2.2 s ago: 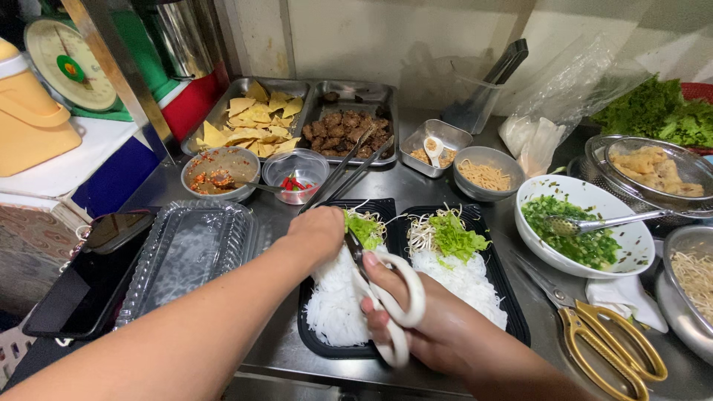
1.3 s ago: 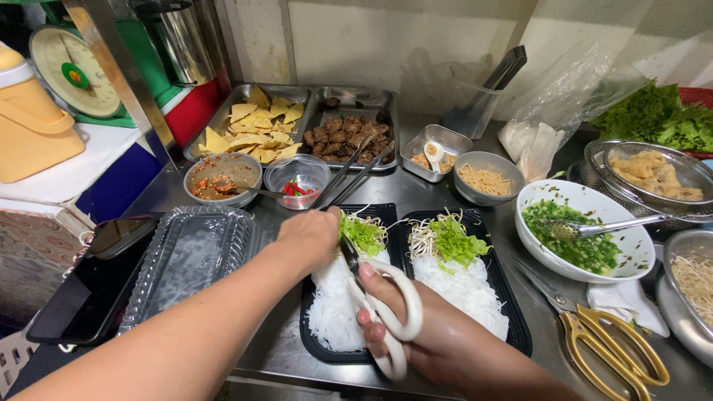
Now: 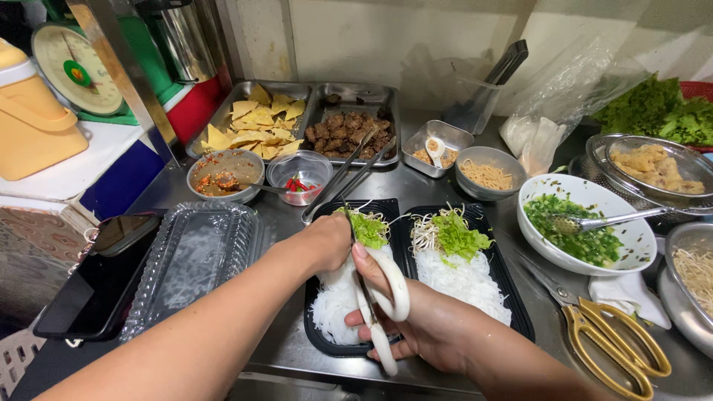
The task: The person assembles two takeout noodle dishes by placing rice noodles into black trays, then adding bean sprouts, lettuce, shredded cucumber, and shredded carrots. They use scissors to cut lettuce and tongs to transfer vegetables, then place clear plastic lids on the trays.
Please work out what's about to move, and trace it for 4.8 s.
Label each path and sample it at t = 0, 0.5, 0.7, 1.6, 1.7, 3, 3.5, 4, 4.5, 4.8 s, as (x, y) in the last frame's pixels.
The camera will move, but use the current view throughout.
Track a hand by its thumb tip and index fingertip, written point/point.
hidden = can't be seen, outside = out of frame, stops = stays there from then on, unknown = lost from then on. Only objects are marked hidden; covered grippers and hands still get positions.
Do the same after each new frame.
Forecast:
white-handled scissors: (367, 287) (399, 298) (449, 290) (520, 308) (520, 308) (478, 294) (376, 271) (447, 290) (519, 298) (526, 326)
bunch of lettuce leaves: (352, 223) (320, 208) (393, 182) (433, 232) (430, 238) (448, 239) stops
left hand: (341, 247)/(337, 232) (307, 217)/(309, 217) (375, 197)/(373, 193) (398, 239)/(403, 229) (400, 243)/(408, 228) (321, 185)/(326, 184) (324, 208)/(331, 208) (341, 207)/(348, 204) (379, 213)/(380, 211) (390, 216)/(391, 213)
right hand: (361, 250)/(350, 293) (419, 273)/(393, 322) (478, 276)/(430, 315) (557, 272)/(488, 314) (583, 274)/(479, 313) (551, 259)/(441, 301) (383, 228)/(367, 253) (533, 240)/(417, 279) (558, 280)/(522, 287) (606, 302)/(513, 299)

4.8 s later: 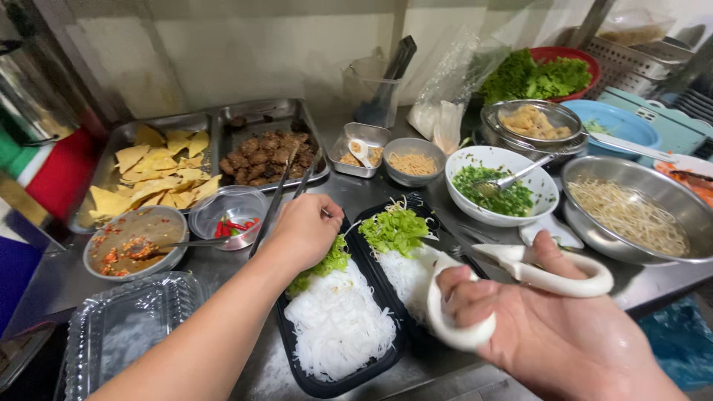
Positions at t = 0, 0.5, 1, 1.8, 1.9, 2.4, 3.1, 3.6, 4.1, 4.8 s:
white-handled scissors: (488, 274) (565, 315) (475, 254) (486, 274) stops
blue plastic colander: (606, 130) (606, 130) (606, 130) (606, 130) (606, 130) (608, 127) (668, 79) (601, 122) (615, 131) (430, 161)
short metal tongs: hidden hidden hidden (688, 181) (688, 181) (688, 181) (688, 181) (688, 205) outside (493, 149)
shredded cucumber: (596, 129) (596, 129) (596, 129) (596, 129) (596, 129) (600, 130) (645, 78) (586, 121) (600, 130) (414, 166)
left hand: (335, 220)/(334, 217) (329, 228)/(331, 224) (375, 228)/(390, 218) (443, 178)/(435, 176) (462, 173)/(455, 170) (550, 162)/(547, 161) (608, 95)/(597, 123) (531, 127)/(532, 133) (542, 133)/(540, 139) (385, 181)/(385, 196)
right hand: (534, 233)/(467, 256) (566, 337)/(542, 296) (511, 293)/(485, 232) (600, 133)/(596, 137) (629, 129)/(640, 114) (626, 131)/(638, 145) (702, 117)/(696, 115) outside outside (517, 164)/(542, 162)

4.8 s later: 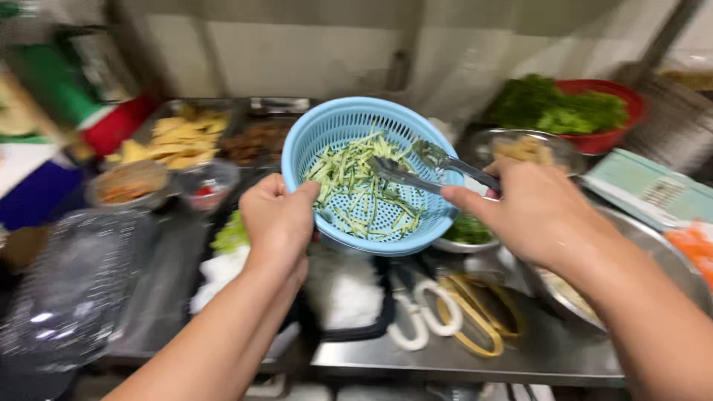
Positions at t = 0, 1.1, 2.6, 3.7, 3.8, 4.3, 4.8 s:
blue plastic colander: (371, 174) (195, 215) (152, 187) (254, 170) (261, 169) (276, 169) (262, 168)
short metal tongs: (435, 174) (240, 229) (242, 169) (315, 186) (330, 166) (337, 199) (328, 191)
shredded cucumber: (359, 176) (177, 231) (138, 204) (255, 197) (266, 194) (264, 195) (268, 188)
left hand: (316, 183)/(307, 196) (131, 231)/(113, 258) (92, 207)/(84, 229) (197, 180)/(187, 196) (203, 177)/(194, 192) (220, 171)/(204, 187) (209, 175)/(193, 193)
right hand: (447, 193)/(496, 200) (248, 242)/(276, 230) (256, 197)/(293, 172) (320, 203)/(344, 175) (338, 196)/(366, 160) (351, 214)/(362, 190) (349, 199)/(365, 199)

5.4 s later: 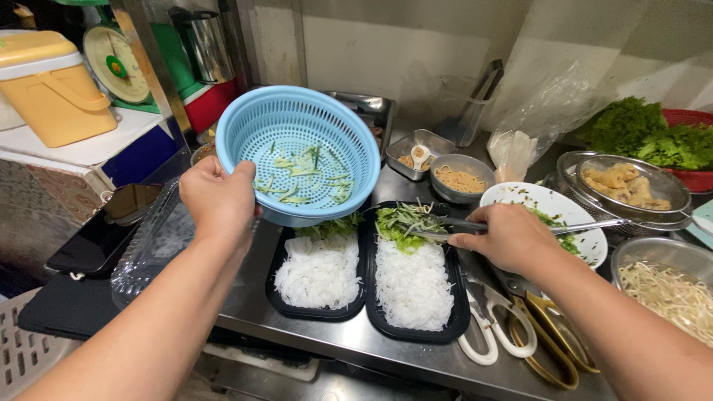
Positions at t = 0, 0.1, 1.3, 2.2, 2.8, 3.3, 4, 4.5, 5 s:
blue plastic colander: (297, 155) (297, 154) (324, 150) (326, 147) (328, 145) (336, 141) (324, 146) (277, 137) (208, 130)
short metal tongs: (443, 227) (450, 222) (357, 151) (394, 179) (408, 167) (344, 162) (373, 198) (342, 173) (355, 205)
left hand: (250, 163)/(242, 179) (247, 161)/(237, 178) (269, 161)/(264, 174) (273, 159)/(259, 176) (274, 158)/(262, 177) (279, 159)/(276, 170) (267, 155)/(255, 171) (223, 155)/(207, 178) (157, 153)/(148, 171)
right hand: (455, 239)/(478, 220) (457, 237)/(482, 213) (379, 166)/(388, 144) (414, 188)/(427, 172) (419, 182)/(437, 163) (352, 180)/(371, 149) (389, 219)/(395, 188) (363, 188)/(374, 181) (363, 213)/(387, 194)

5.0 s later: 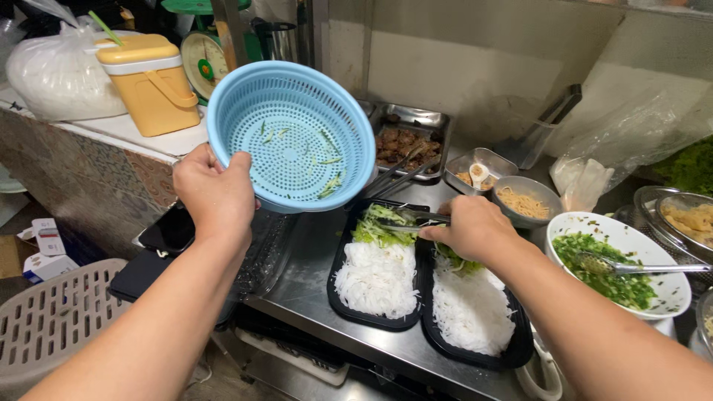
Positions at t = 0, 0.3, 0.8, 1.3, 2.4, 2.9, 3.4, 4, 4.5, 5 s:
blue plastic colander: (292, 136) (289, 133) (400, 168) (419, 168) (496, 194) outside outside outside outside outside
short metal tongs: (414, 221) (431, 215) (474, 220) (484, 215) (702, 174) outside outside outside hidden outside
left hand: (245, 154)/(237, 170) (244, 149)/(233, 168) (347, 173)/(330, 189) (368, 170)/(349, 188) (440, 187)/(431, 201) outside outside outside outside outside
right hand: (424, 230)/(449, 213) (439, 224)/(464, 207) (491, 244)/(521, 209) (509, 238)/(523, 203) outside outside outside outside outside outside

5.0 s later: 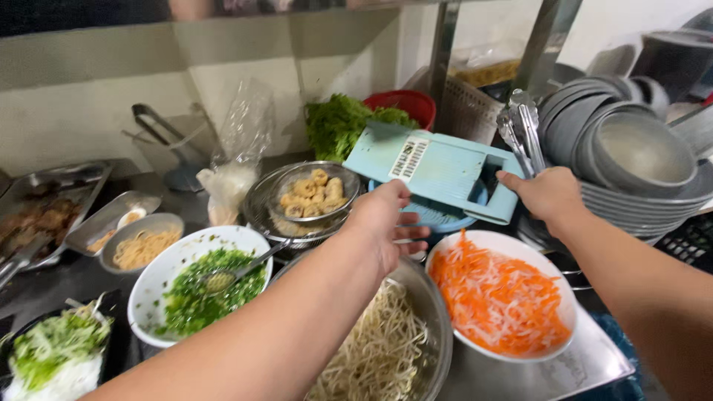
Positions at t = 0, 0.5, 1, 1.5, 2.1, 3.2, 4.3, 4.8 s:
short metal tongs: (524, 134) (560, 187) (482, 206) (416, 250) (553, 257) (504, 154) (584, 182) (548, 261)
black takeout tray of noodles: (58, 356) (58, 356) (58, 356) (78, 386) (64, 353) (459, 284) (422, 280) (419, 280)
bunch of lettuce leaves: (56, 348) (56, 348) (56, 348) (56, 348) (155, 220) (428, 203) (395, 202) (389, 202)
shredded cucumber: (60, 335) (60, 335) (60, 335) (60, 335) (168, 199) (432, 186) (391, 189) (385, 189)
portion of shredded carrot: hidden hidden hidden hidden (524, 270) (455, 156) (422, 188) (417, 190)
left hand: (410, 191)/(411, 201) (387, 315)/(405, 329) outside (103, 400)/outside outside/(144, 316) (397, 321)/(433, 268) (359, 318)/(396, 264) (356, 318)/(390, 262)
right hand: (493, 174)/(527, 201) (567, 202)/(577, 227) (494, 219)/(489, 244) (419, 266)/(431, 295) (559, 276)/(590, 276) (566, 189)/(569, 184) (612, 215)/(618, 212) (569, 285)/(588, 270)

